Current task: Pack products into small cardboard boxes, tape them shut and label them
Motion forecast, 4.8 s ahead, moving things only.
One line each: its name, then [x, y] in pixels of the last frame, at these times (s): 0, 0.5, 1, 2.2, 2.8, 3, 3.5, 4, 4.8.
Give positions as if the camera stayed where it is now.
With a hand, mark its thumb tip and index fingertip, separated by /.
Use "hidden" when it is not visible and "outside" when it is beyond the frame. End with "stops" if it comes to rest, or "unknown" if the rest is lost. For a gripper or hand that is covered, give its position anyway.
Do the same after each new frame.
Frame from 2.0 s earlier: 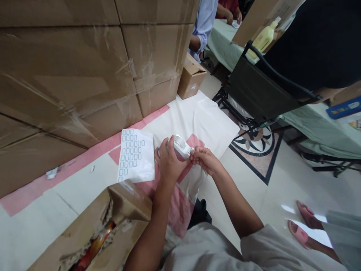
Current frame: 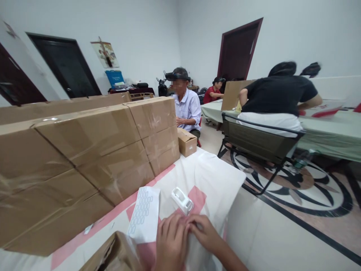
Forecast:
small cardboard box with torn seam: [113, 256] outside outside outside outside outside outside outside outside
white sheet of labels: [144, 214] [144, 214] [144, 214] [144, 214] [144, 214] [144, 214] [144, 214] [143, 210] [137, 207]
right hand: [188, 224]/[185, 227] outside/[111, 250] outside/[101, 263] outside/[102, 255] outside/[101, 257] outside/[101, 257] outside/[101, 256] [145, 198]/[150, 190] [144, 202]/[148, 196]

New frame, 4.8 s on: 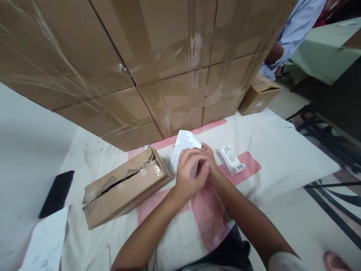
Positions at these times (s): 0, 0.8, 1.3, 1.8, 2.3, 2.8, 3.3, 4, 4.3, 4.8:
small cardboard box with torn seam: [125, 187] [125, 187] [125, 187] [125, 187] [125, 187] [125, 187] [125, 187] [133, 196] [134, 196] [133, 200]
white sheet of labels: [185, 148] [189, 158] [192, 157] [190, 152] [189, 152] [189, 149] stops
small label sticker: hidden hidden hidden hidden hidden [175, 152] [179, 150] [170, 173] [171, 178] [170, 184]
left hand: [205, 161]/[207, 159] [182, 147]/[183, 146] [180, 151]/[182, 151] [176, 150]/[178, 151] [176, 151]/[177, 152] [176, 151]/[178, 151] [179, 152]/[180, 148] [147, 211]/[149, 166] [151, 215]/[152, 170] [152, 215]/[153, 173]
right hand: [194, 147]/[196, 143] [194, 145]/[194, 142] [192, 148]/[190, 141] [185, 146]/[183, 140] [182, 144]/[179, 137] [184, 144]/[181, 139] [181, 149]/[180, 151] [169, 175]/[170, 177] [172, 183]/[173, 184] [173, 189]/[173, 193]

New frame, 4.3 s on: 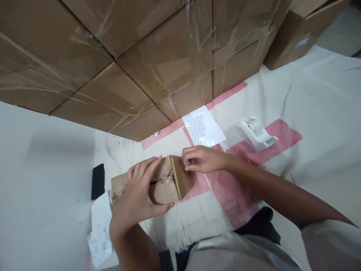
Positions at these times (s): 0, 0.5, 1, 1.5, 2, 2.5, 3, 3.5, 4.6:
small label sticker: [185, 163] [185, 170] [184, 169] [184, 171] [183, 172] [183, 172] [182, 170] stops
right hand: [186, 169]/[188, 169] [189, 174]/[190, 179] [186, 174]/[190, 175] [187, 172]/[189, 175] [185, 172]/[187, 173] [185, 172]/[189, 174] [186, 172]/[191, 173] [186, 172]/[191, 174] [186, 182]/[171, 155]

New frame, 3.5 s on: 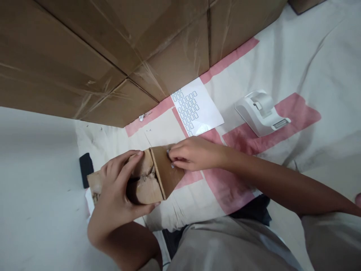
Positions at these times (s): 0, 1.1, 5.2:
small cardboard box with torn seam: [138, 178] [135, 180] outside
left hand: [156, 193]/[144, 152] [158, 194]/[144, 154] outside
right hand: [176, 162]/[181, 165] [175, 174]/[155, 145] [86, 208]/[80, 210]

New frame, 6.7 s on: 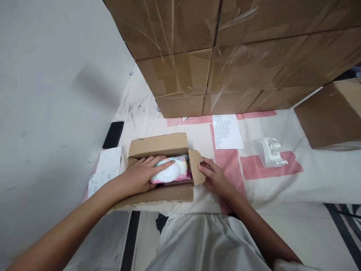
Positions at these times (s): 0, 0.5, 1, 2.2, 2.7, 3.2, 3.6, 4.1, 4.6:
small cardboard box with ragged flaps: [161, 172] [161, 174] [157, 172] [163, 173] [168, 169] [175, 163] stops
left hand: [151, 180]/[173, 162] [155, 174]/[164, 166] [130, 171]/[122, 156] [126, 178]/[137, 166] [164, 171]/[165, 154] [213, 205]/[230, 206] [275, 168]/[285, 150] [276, 163]/[273, 139] [276, 163]/[272, 139]
right hand: [204, 174]/[196, 167] [204, 182]/[213, 158] [189, 187]/[188, 180] [198, 186]/[196, 157] [202, 184]/[201, 164] [270, 171]/[268, 162] [294, 158]/[280, 156] [286, 155]/[276, 159] [282, 154]/[283, 165]

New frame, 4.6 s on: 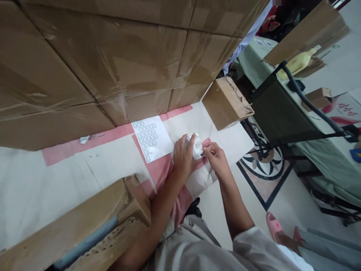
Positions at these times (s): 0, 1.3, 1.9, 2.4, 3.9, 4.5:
right hand: [203, 147]/[207, 155] [202, 156]/[207, 163] [202, 157]/[207, 163] [202, 157]/[206, 163] [203, 158]/[206, 162] [202, 160]/[206, 162]

